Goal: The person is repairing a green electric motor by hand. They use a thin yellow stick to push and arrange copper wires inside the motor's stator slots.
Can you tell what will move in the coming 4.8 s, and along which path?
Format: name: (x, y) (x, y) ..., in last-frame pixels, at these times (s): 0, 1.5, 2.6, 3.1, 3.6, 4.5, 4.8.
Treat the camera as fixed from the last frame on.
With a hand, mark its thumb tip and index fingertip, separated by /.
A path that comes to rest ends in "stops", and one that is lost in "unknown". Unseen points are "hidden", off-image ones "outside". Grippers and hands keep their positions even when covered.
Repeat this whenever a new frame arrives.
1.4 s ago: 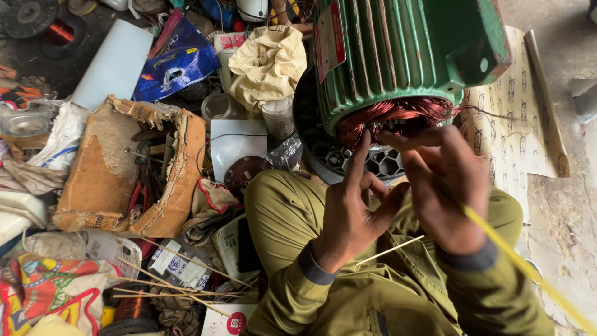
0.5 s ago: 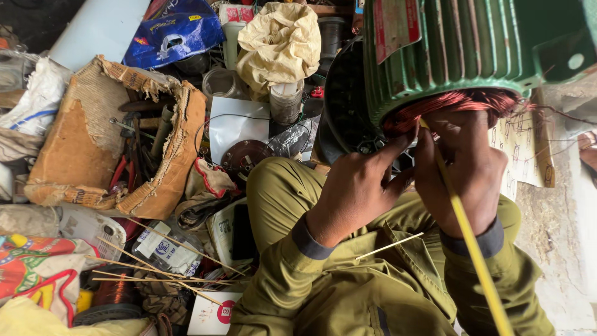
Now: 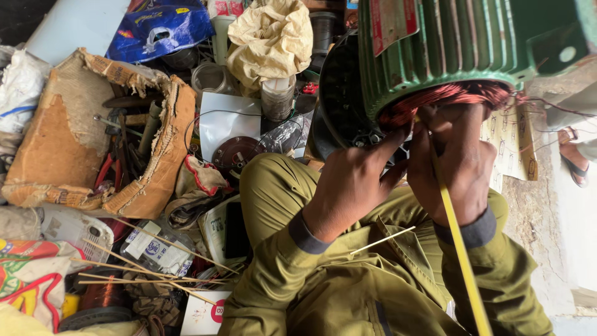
thin yellow stick: (455, 233) (444, 270) (471, 233) (514, 247) (560, 160) (456, 164) (559, 168)
green electric motor with copper windings: (438, 54) (434, 67) (452, 64) (438, 78) (438, 78) (405, 78) (419, 80)
left hand: (410, 164)/(406, 129) (409, 105)/(347, 63) (425, 149)/(421, 88) (398, 132)/(413, 78) (415, 132)/(426, 89) (416, 128)/(417, 80) (413, 127)/(402, 95)
right hand: (424, 124)/(443, 115) (411, 144)/(427, 147) (446, 121)/(443, 117) (476, 110)/(473, 99) (451, 79)/(445, 80) (447, 87)/(438, 79) (467, 96)/(444, 87)

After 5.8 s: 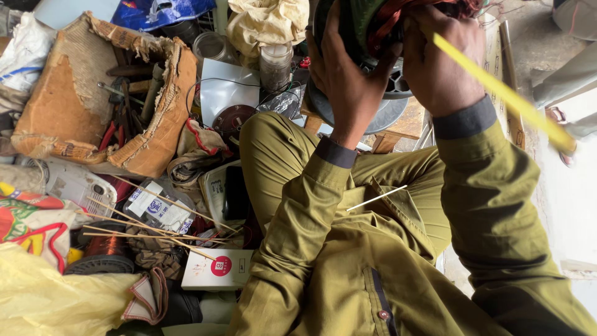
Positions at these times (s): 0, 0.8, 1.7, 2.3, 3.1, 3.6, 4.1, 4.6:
thin yellow stick: (499, 91) (462, 97) (478, 60) (531, 66) (434, 160) (535, 171) (476, 142) (440, 89)
green electric motor with copper windings: (406, 19) (409, 9) (407, 5) (411, 7) (418, 2) (421, 3) outside outside
left hand: (400, 52)/(334, 10) (390, 48)/(327, 15) (399, 51)/(342, 11) (399, 47)/(345, 9) (399, 58)/(350, 13) (409, 51)/(333, 10) (404, 26)/outside (396, 21)/outside
right hand: (410, 16)/(404, 19) (415, 38)/(397, 31) (407, 42)/(395, 36) (415, 37)/(407, 26) (411, 63)/(406, 42) (437, 68)/(435, 51) (425, 40)/(423, 27) (395, 18)/(398, 13)

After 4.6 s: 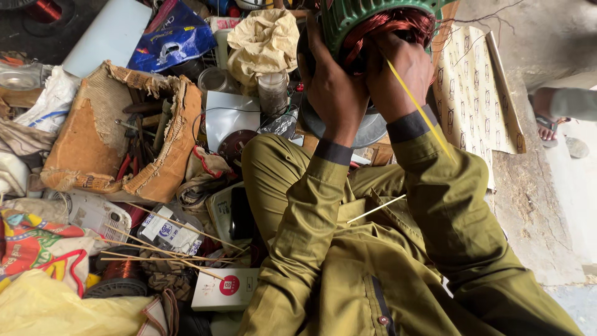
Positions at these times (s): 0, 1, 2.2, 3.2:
thin yellow stick: (417, 105) (426, 108) (397, 110) (418, 115)
left hand: (368, 49)/(306, 19) (390, 59)/(307, 28) (370, 66)/(307, 35) (375, 78)/(310, 33)
right hand: (368, 46)/(370, 41) (384, 54)/(379, 48) (370, 53)/(372, 46) (374, 46)/(375, 45)

